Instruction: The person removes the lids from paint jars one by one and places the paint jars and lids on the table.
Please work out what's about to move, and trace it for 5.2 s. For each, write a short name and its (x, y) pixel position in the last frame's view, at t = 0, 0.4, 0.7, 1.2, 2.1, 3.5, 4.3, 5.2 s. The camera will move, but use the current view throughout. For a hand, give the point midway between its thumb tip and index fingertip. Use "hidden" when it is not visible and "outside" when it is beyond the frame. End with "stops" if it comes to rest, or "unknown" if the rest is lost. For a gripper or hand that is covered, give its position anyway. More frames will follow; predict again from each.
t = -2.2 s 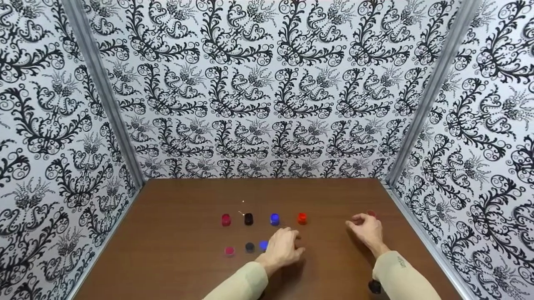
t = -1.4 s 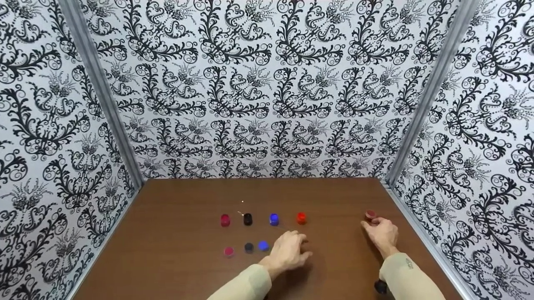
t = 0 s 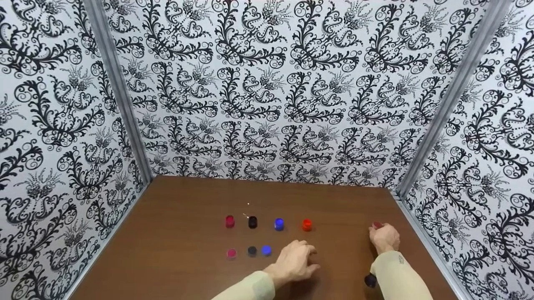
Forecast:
dark red paint jar: (376, 227) (376, 228) (374, 228) (368, 229) (350, 221) (316, 228) (307, 232) (302, 228)
dark red jar lid: (377, 224) (377, 225) (374, 224) (369, 226) (349, 218) (316, 225) (307, 228) (302, 225)
left hand: (318, 264) (318, 263) (316, 257) (318, 249) (316, 236) (316, 226) (311, 235) (307, 231)
right hand: (377, 229) (377, 230) (375, 229) (368, 230) (346, 223) (316, 233) (306, 241) (301, 233)

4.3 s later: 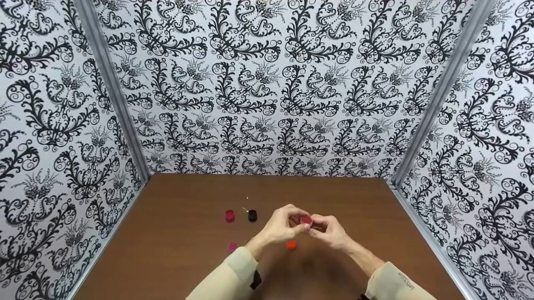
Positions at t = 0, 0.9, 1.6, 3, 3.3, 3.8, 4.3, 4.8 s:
left hand: (311, 225) (307, 222) (307, 217) (305, 221) (305, 222) (304, 226) (304, 219) (304, 215)
right hand: (306, 231) (301, 224) (302, 228) (299, 226) (300, 231) (300, 232) (297, 225) (300, 227)

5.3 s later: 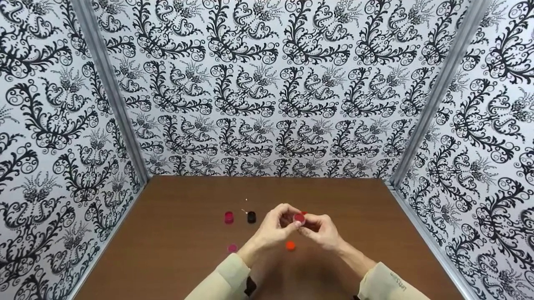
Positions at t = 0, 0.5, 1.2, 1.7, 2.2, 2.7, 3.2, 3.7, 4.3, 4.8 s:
right hand: (298, 229) (296, 227) (298, 231) (297, 230) (300, 229) (300, 226) (298, 226) (298, 225) (302, 226) (309, 223)

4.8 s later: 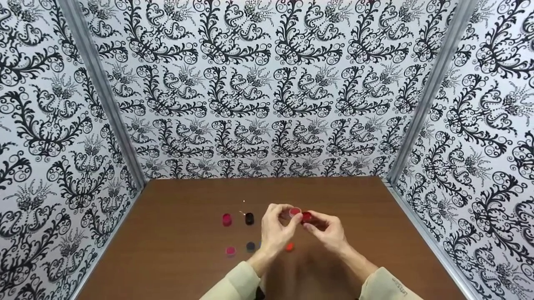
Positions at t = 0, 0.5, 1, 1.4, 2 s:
dark red paint jar: (306, 217) (318, 211) (324, 210) (324, 212) (325, 214)
dark red jar lid: (295, 212) (295, 217) (300, 223) (301, 232) (307, 239)
left hand: (301, 215) (301, 220) (304, 228) (307, 235) (308, 244)
right hand: (306, 222) (318, 216) (323, 213) (324, 216) (326, 219)

